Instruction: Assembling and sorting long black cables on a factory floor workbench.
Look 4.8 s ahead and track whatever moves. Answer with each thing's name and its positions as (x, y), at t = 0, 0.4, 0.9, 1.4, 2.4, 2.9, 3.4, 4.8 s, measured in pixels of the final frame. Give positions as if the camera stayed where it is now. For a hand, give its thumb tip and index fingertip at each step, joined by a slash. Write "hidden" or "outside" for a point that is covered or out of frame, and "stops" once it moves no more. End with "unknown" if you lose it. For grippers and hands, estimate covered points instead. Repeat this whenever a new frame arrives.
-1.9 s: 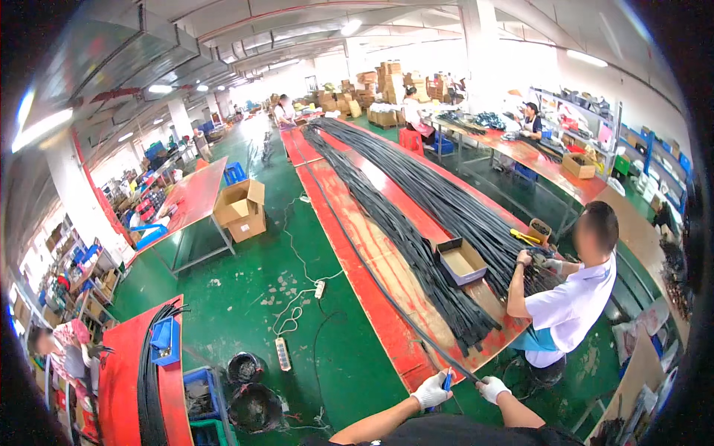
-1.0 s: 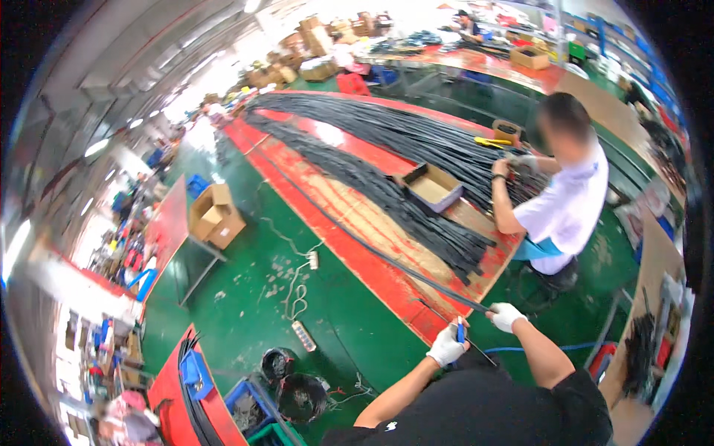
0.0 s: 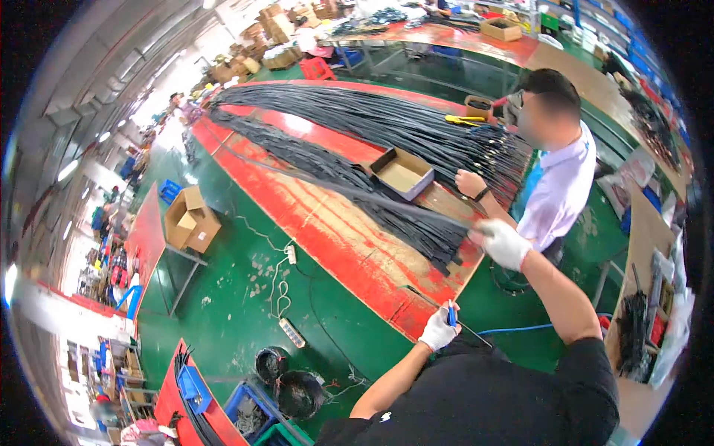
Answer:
blue air blow gun with hose: (452, 317) (450, 302) (448, 310) (447, 303) (406, 300) (414, 251) (407, 226) (410, 237)
long black sleeved cable: (346, 191) (343, 93) (373, 133) hidden hidden hidden hidden hidden
long flat black sleeve: hidden hidden hidden hidden hidden hidden (355, 179) (359, 194)
long thin metal threading rod: (471, 331) (468, 318) (467, 317) (473, 312) (507, 300) (490, 273) (495, 273) (493, 283)
left hand: (459, 325)/(455, 310) (456, 311)/(453, 297) (454, 316)/(450, 302) (454, 309)/(449, 296) (413, 295)/(396, 287) (420, 248)/(409, 239) (412, 219)/(396, 213) (415, 229)/(402, 225)
right hand: (471, 236)/(477, 241) (449, 108)/(449, 119) (453, 174)/(457, 177) (437, 196)/(439, 197) (451, 259)/(451, 259) (482, 270)/(483, 273) (490, 273)/(491, 278) (483, 280)/(484, 286)

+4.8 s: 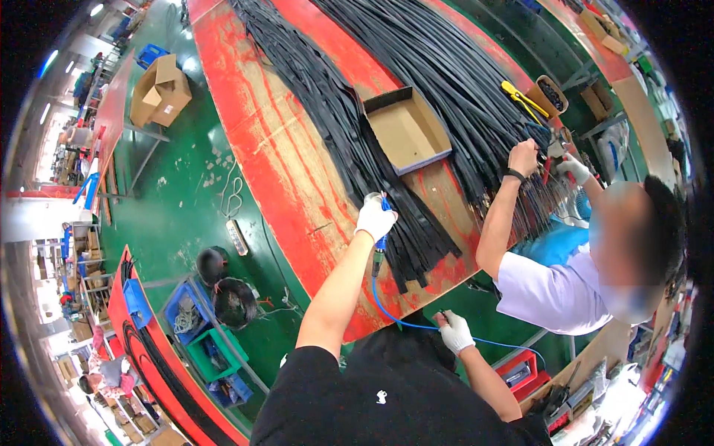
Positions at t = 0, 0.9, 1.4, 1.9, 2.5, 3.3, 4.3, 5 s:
blue air blow gun with hose: (384, 219) (366, 219) (337, 229) (333, 267) (362, 261) (373, 296) (388, 298) (364, 302)
long flat black sleeve: (340, 134) (341, 133) (289, 108) (256, 115) (253, 145) (286, 164) (282, 166) (317, 220)
long thin metal threading rod: (447, 322) (450, 319) (466, 343) (468, 344) (467, 369) (447, 410) (428, 375) (435, 402)
left hand: (394, 213)/(382, 196) (370, 207)/(360, 203) (340, 218)/(329, 212) (329, 249)/(310, 251) (360, 245)/(353, 242) (382, 297)/(375, 280) (391, 300)/(390, 289) (367, 304)/(360, 287)
right hand: (439, 315)/(437, 317) (440, 311)/(440, 315) (447, 301)/(445, 307) (448, 300)/(448, 303) (444, 321)/(443, 324) (437, 369)/(434, 366) (424, 376)/(421, 377) (404, 371)/(405, 368)

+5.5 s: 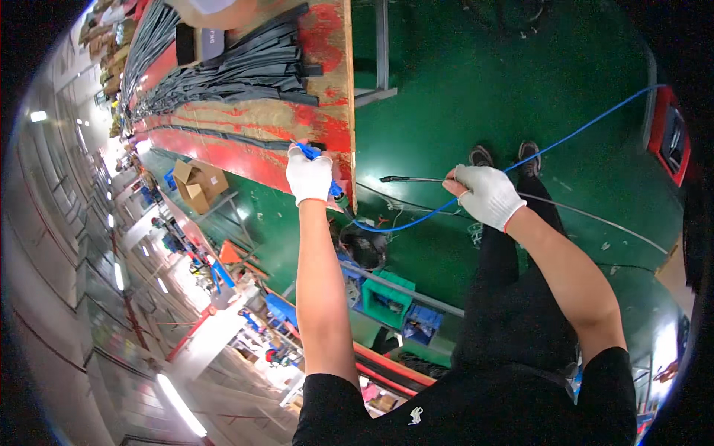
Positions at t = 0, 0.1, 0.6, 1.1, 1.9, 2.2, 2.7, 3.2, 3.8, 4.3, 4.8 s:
blue air blow gun with hose: (314, 157) (310, 161) (312, 155) (309, 156) (329, 159) (330, 159) (330, 158) (329, 155) (328, 153) (349, 154) (363, 162)
long flat black sleeve: (221, 134) (220, 136) (223, 134) (224, 133) (240, 133) (240, 132) (241, 134) (244, 135) (242, 134) (235, 138) (222, 145)
long thin metal threading rod: (535, 198) (534, 194) (531, 191) (531, 192) (513, 178) (513, 173) (508, 176) (506, 179) (503, 191) (523, 200) (530, 204)
left hand: (324, 153)/(305, 143) (322, 155)/(306, 145) (323, 154)/(302, 147) (316, 154)/(301, 147) (343, 159)/(325, 142) (342, 157)/(324, 138) (343, 157)/(323, 136) (341, 155)/(325, 136) (337, 154)/(312, 141) (359, 157)/(332, 139) (371, 165)/(348, 146)
right hand: (449, 182)/(454, 181) (450, 179)/(454, 179) (448, 176)/(453, 176) (445, 177)/(450, 179) (414, 162)/(419, 160) (416, 155)/(420, 154) (408, 157)/(414, 159) (407, 158)/(414, 160) (384, 163)/(390, 165) (530, 207)/(536, 209) (537, 214)/(542, 217)

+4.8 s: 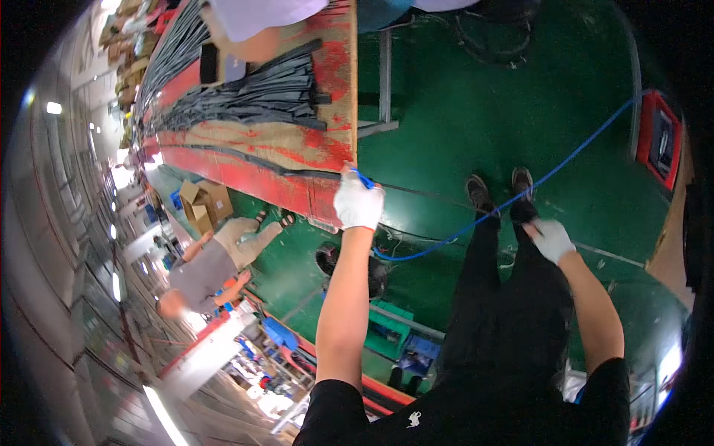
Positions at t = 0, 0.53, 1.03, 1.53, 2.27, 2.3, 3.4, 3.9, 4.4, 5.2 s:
blue air blow gun with hose: (365, 181) (368, 197) (393, 200) (384, 189) (363, 184) (363, 183) (398, 189) (401, 200) (403, 200) (393, 201)
long flat black sleeve: (240, 155) (235, 165) (234, 151) (233, 150) (214, 160) (211, 162) (214, 164) (218, 181) (220, 183) (211, 180)
long thin metal threading rod: (519, 221) (529, 226) (518, 220) (516, 220) (512, 217) (520, 217) (590, 258) (593, 271) (581, 272) (574, 260)
left hand: (371, 184)/(352, 166) (382, 204)/(343, 176) (404, 205)/(363, 188) (394, 197)/(353, 179) (372, 191)/(335, 176) (370, 191)/(333, 177) (402, 193)/(369, 180) (406, 210)/(376, 193) (403, 208)/(375, 193) (395, 203)/(368, 189)
right hand: (525, 228)/(531, 233) (533, 231)/(541, 235) (511, 216)/(523, 228) (509, 218)/(520, 228) (515, 221)/(522, 222) (523, 222)/(529, 221) (612, 275)/(612, 276) (603, 283)/(606, 283) (589, 280)/(591, 276) (612, 289)/(611, 289)

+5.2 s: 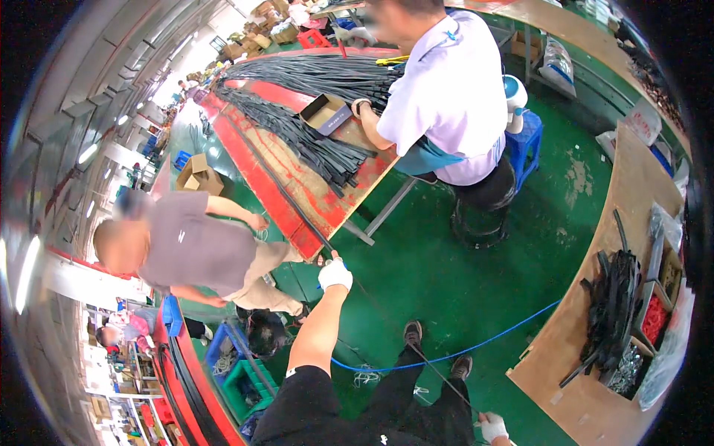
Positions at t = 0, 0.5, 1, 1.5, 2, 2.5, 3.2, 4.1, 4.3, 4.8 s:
blue air blow gun with hose: (340, 266) (344, 270) (348, 268) (345, 268) (338, 261) (346, 272) (338, 263) (336, 255) (332, 244) (332, 241)
long flat black sleeve: (264, 168) (270, 175) (269, 176) (266, 170) (258, 168) (251, 173) (244, 166) (238, 155) (242, 147) (244, 148)
long thin metal threading rod: (448, 382) (449, 368) (448, 372) (428, 367) (383, 315) (391, 311) (385, 307) (350, 257) (337, 236) (339, 232)
left hand: (341, 268)/(332, 250) (345, 273)/(333, 254) (345, 274)/(336, 255) (342, 268)/(333, 251) (335, 263)/(327, 245) (344, 277)/(337, 254) (340, 270)/(328, 246) (338, 258)/(328, 238) (331, 246)/(324, 231) (331, 246)/(324, 226)
right hand: (480, 413)/(479, 416) (476, 396)/(478, 398) (490, 420)/(492, 418) (477, 426)/(475, 429) (385, 318)/(389, 324) (400, 322)/(405, 329) (394, 324)/(399, 327) (348, 258)/(351, 261) (331, 238)/(333, 241) (335, 236)/(336, 238)

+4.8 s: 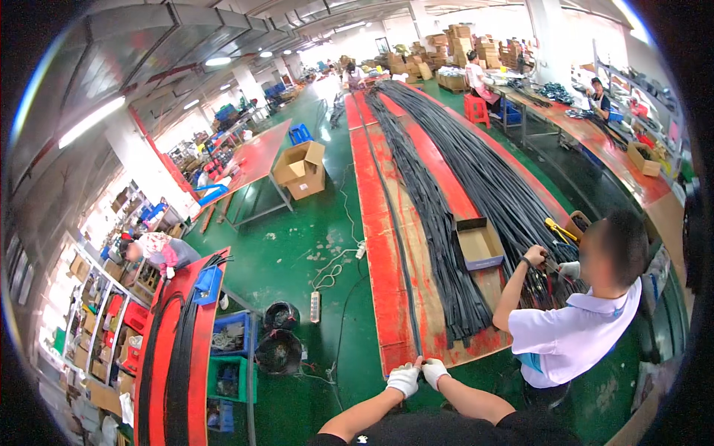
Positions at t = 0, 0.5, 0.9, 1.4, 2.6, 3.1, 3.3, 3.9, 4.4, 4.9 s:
left hand: (414, 379)/(420, 357) (406, 376)/(412, 353) (407, 374)/(415, 352) (406, 373)/(414, 352) stops

